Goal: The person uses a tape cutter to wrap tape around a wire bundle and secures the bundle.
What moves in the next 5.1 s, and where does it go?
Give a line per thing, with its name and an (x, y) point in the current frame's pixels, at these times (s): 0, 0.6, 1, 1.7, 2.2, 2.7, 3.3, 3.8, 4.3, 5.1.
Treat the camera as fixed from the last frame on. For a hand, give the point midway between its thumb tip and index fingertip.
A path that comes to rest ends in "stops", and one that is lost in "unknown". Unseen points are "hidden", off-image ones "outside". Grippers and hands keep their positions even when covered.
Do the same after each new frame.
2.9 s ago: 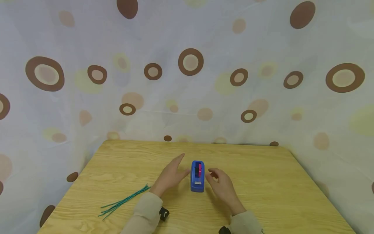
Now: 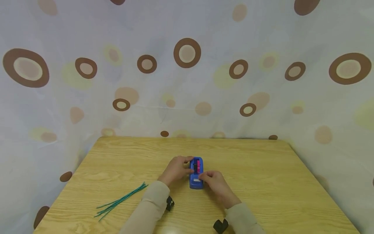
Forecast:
strip of clear tape: (199, 175) (199, 175) (199, 176) (198, 178) (199, 180) (199, 182) (199, 187) (199, 190) stops
right hand: (203, 174) (204, 176) (204, 178) (203, 182) (204, 183) (205, 188) (205, 192) (205, 196) stops

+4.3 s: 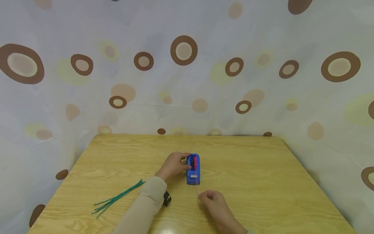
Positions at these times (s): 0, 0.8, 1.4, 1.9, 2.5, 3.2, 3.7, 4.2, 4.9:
left hand: (196, 159) (194, 158) (186, 156) (177, 156) (167, 157) (150, 161) (140, 165) (132, 172) (126, 182)

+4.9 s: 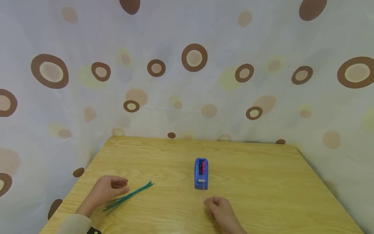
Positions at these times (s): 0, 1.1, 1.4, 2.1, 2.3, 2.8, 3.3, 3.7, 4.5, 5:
bundle of green wires: (129, 196) (129, 196) (129, 196) (132, 195) (131, 195) (132, 196) (132, 195) (133, 194) (132, 188) (130, 187)
left hand: (136, 183) (137, 193) (137, 193) (136, 194) (136, 194) (136, 194) (136, 195) (136, 195) (137, 189) (135, 186)

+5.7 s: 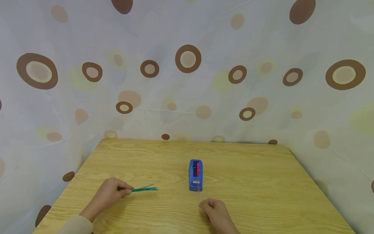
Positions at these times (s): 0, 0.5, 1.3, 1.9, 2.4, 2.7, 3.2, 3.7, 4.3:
bundle of green wires: (131, 190) (140, 190) (149, 190) (158, 191) (164, 192) (167, 192) (171, 193) (175, 194) (180, 194)
left hand: (139, 188) (147, 188) (156, 187) (165, 188) (171, 190) (174, 190) (177, 190) (181, 191) (186, 192)

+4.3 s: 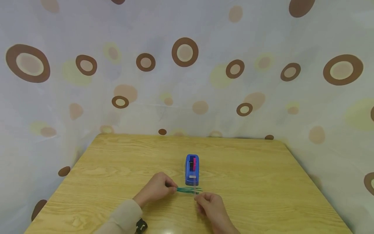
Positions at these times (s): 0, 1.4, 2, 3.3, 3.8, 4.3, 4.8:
bundle of green wires: (176, 189) (191, 193) (194, 194) (193, 192) (194, 190) (195, 190) (194, 187)
left hand: (182, 187) (195, 190) (197, 193) (197, 189) (198, 188) stops

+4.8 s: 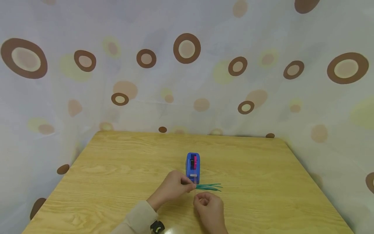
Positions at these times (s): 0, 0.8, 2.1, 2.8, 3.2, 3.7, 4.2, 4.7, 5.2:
right hand: (199, 194) (199, 193) (204, 166) (204, 168) (202, 174) (201, 183) (200, 185) stops

